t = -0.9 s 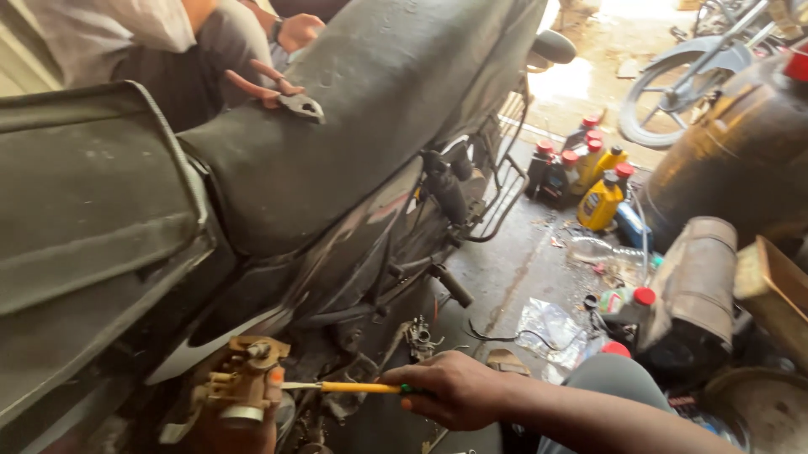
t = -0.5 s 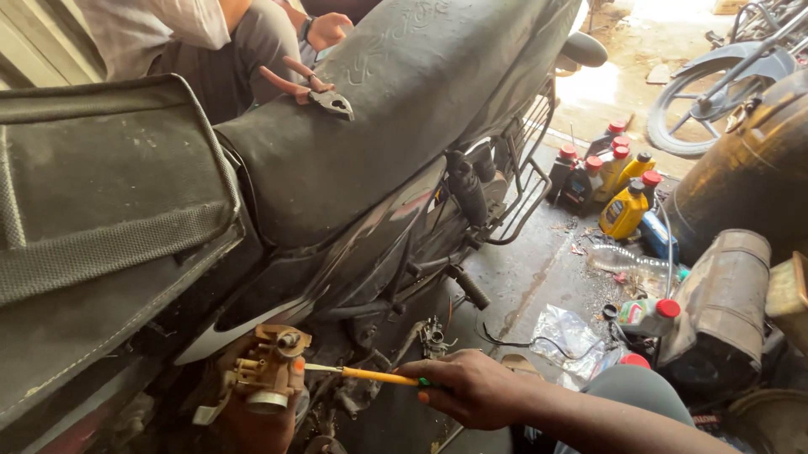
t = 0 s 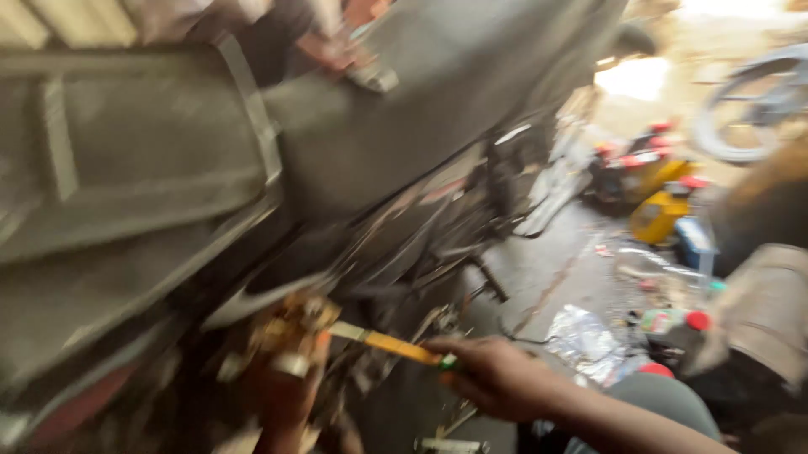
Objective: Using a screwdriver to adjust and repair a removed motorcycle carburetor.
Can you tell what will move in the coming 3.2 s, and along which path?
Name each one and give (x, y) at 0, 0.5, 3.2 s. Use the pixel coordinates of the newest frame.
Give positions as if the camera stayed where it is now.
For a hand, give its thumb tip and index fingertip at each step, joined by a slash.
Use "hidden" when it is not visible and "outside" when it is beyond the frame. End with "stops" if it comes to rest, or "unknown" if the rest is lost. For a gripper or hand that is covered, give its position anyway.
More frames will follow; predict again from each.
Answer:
brass-colored carburetor: (288, 334) (297, 321) (316, 338)
yellow-shaft screwdriver with green handle: (407, 349) (427, 348) (363, 349)
left hand: (326, 347)/(310, 329) (327, 332)/(297, 304) (307, 357)/(348, 323)
right hand: (448, 381)/(429, 345) (469, 375)/(448, 343) unknown

